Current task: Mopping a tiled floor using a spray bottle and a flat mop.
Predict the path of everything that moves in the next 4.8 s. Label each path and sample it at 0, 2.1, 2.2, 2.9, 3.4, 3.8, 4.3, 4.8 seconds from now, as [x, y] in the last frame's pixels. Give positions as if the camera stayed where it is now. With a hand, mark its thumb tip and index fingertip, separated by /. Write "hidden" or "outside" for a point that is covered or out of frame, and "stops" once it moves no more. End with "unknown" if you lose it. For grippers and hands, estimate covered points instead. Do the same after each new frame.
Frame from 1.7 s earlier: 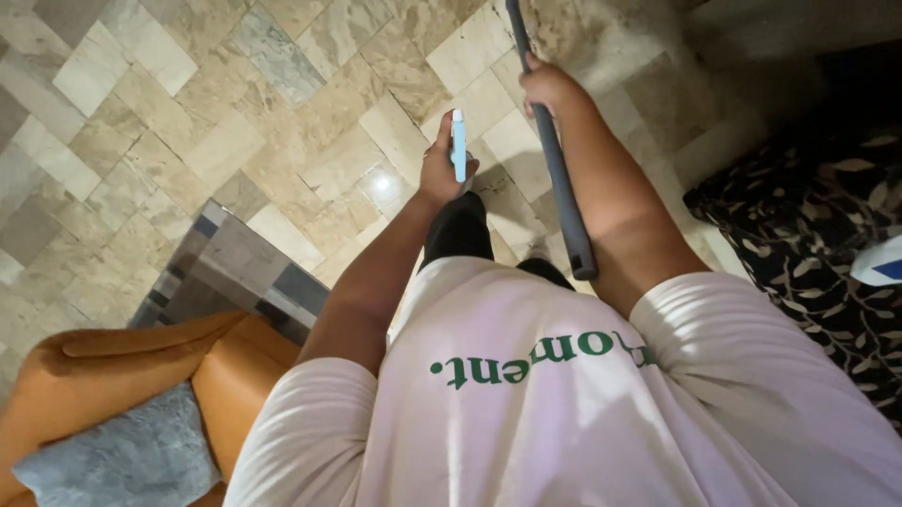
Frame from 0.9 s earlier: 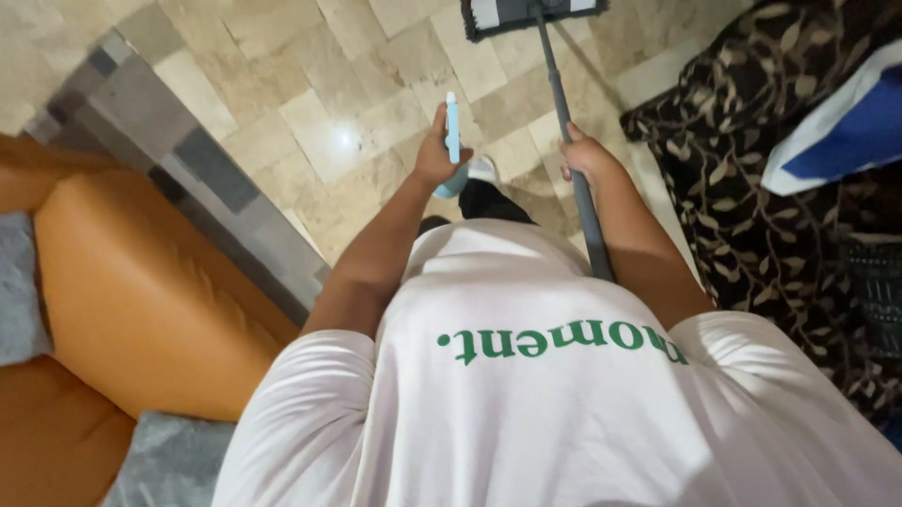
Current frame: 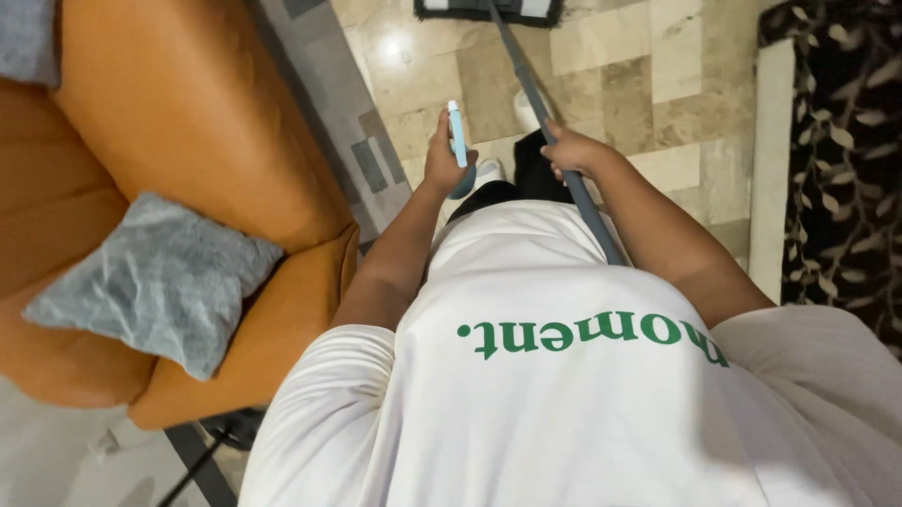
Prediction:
light blue spray bottle: [461, 152] [349, 45] [352, 50] [402, 192] [488, 266] [498, 315] [505, 361] [498, 370]
flat mop with gray handle: [527, 85] hidden outside [446, 74] [521, 169] [550, 246] [580, 299] [579, 302]
left hand: [480, 154]/[448, 107] [350, 26]/[310, 9] [346, 31]/[307, 9] [391, 162]/[359, 153] [489, 243]/[447, 227] [501, 291]/[468, 271] [513, 348]/[493, 325] [503, 363]/[491, 354]

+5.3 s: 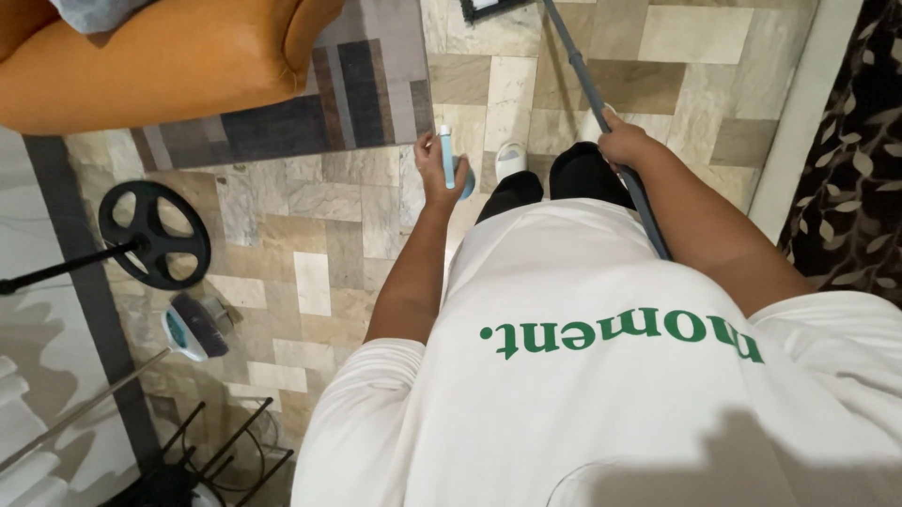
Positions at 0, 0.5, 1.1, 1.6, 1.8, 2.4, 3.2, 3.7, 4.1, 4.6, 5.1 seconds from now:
light blue spray bottle: [451, 166] [469, 158] [470, 168] [465, 179] [467, 177] [445, 192] [490, 126] [492, 37] outside outside outside
flat mop with gray handle: [585, 77] [582, 77] [581, 79] [581, 78] [580, 77] [581, 72] [582, 36] outside outside outside outside
left hand: [464, 158]/[449, 133] [486, 149]/[470, 120] [484, 161]/[474, 137] [481, 177]/[467, 148] [476, 178]/[469, 159] [453, 188]/[437, 170] [500, 127]/[492, 105] [510, 29]/outside outside outside outside
right hand: [600, 139]/[603, 114] [593, 144]/[597, 117] [596, 142]/[598, 115] [596, 143]/[599, 116] [598, 142]/[600, 114] [598, 138]/[601, 109] [603, 111]/[606, 92] outside outside outside outside

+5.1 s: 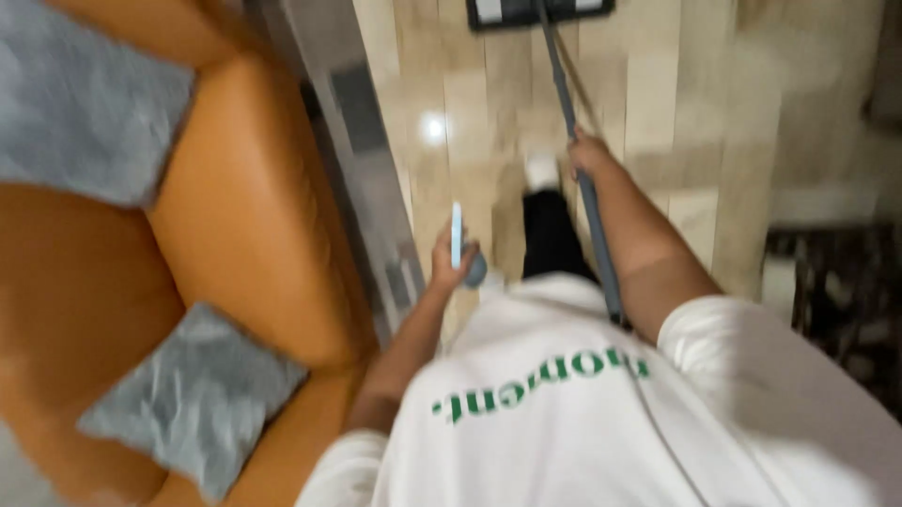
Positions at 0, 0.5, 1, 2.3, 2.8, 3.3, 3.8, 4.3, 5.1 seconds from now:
light blue spray bottle: [462, 251] [484, 114] [458, 183] [462, 395] [472, 427] [446, 465] [421, 456] [383, 449] [407, 439]
flat mop with gray handle: [565, 96] outside [556, 8] [537, 333] [547, 392] [521, 433] [496, 361] [483, 337] [507, 463]
left hand: [477, 242]/[455, 214] [497, 109]/[478, 84] [467, 183]/[448, 151] [470, 381]/[444, 357] [482, 417]/[458, 392] [457, 464]/[439, 438] [432, 456]/[413, 434] [393, 444]/[375, 424] [420, 440]/[416, 409]
right hand: [567, 145]/[574, 130] outside [557, 27]/outside [582, 398]/[571, 355] [586, 459]/[576, 412] [548, 499]/[545, 456] [500, 380]/[492, 345] [475, 335]/[469, 308] outside

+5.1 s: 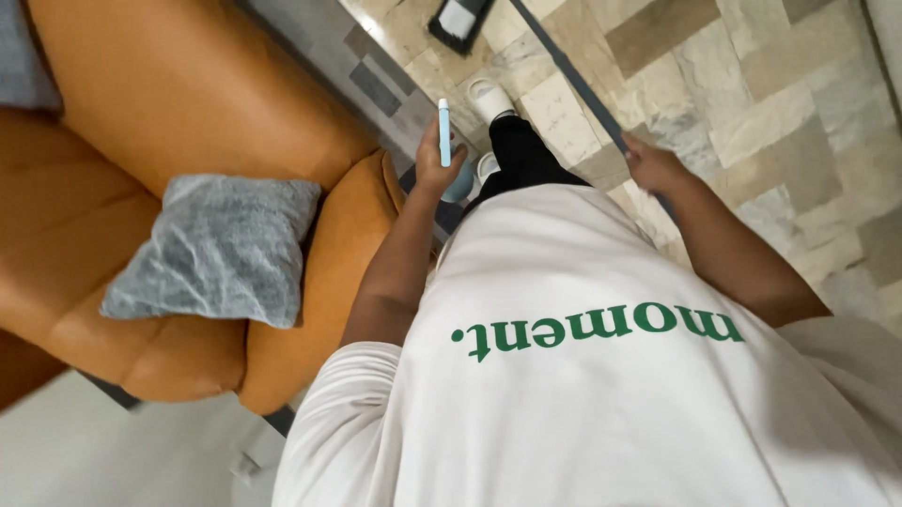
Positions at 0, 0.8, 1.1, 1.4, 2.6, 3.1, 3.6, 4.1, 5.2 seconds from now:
light blue spray bottle: [450, 155] [458, 117] [465, 65] [490, 14] [509, 27] outside outside outside outside
flat mop with gray handle: [571, 73] [545, 3] outside outside outside outside outside outside outside
left hand: [464, 147]/[437, 109] [472, 113]/[449, 72] [482, 62]/[455, 18] [506, 9]/outside [531, 7]/outside outside outside outside outside
right hand: [624, 160]/[616, 136] [560, 69]/[560, 43] outside outside [663, 40]/[659, 16] outside outside outside outside

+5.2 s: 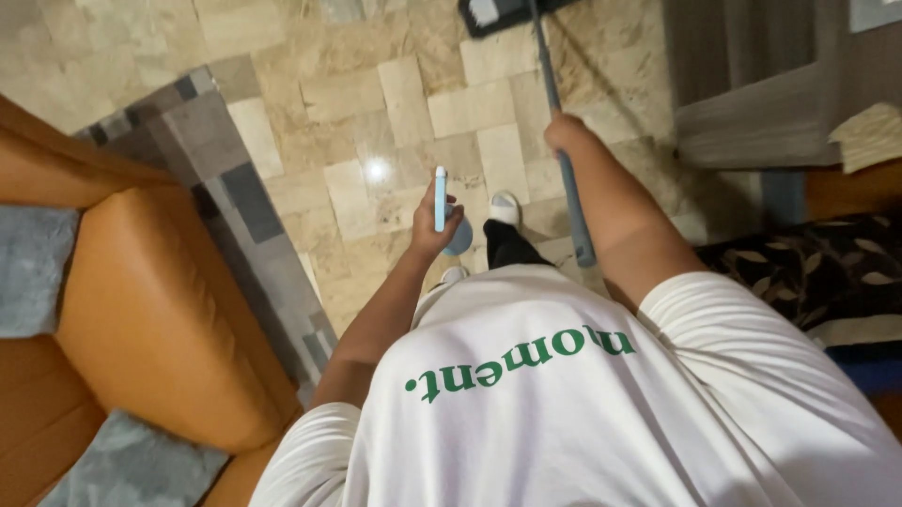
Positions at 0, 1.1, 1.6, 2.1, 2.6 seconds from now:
light blue spray bottle: [445, 215] [445, 297] [444, 283] [491, 252] [496, 274]
flat mop with gray handle: [551, 87] [516, 270] [535, 227] [588, 151] [604, 188]
left hand: [464, 210]/[440, 171] [463, 302]/[456, 263] [461, 286]/[453, 248] [501, 256]/[502, 218] [505, 279]/[508, 242]
right hand: [553, 136]/[555, 118] [517, 351]/[533, 326] [534, 292]/[543, 269] [587, 157]/[588, 139] [601, 203]/[605, 185]

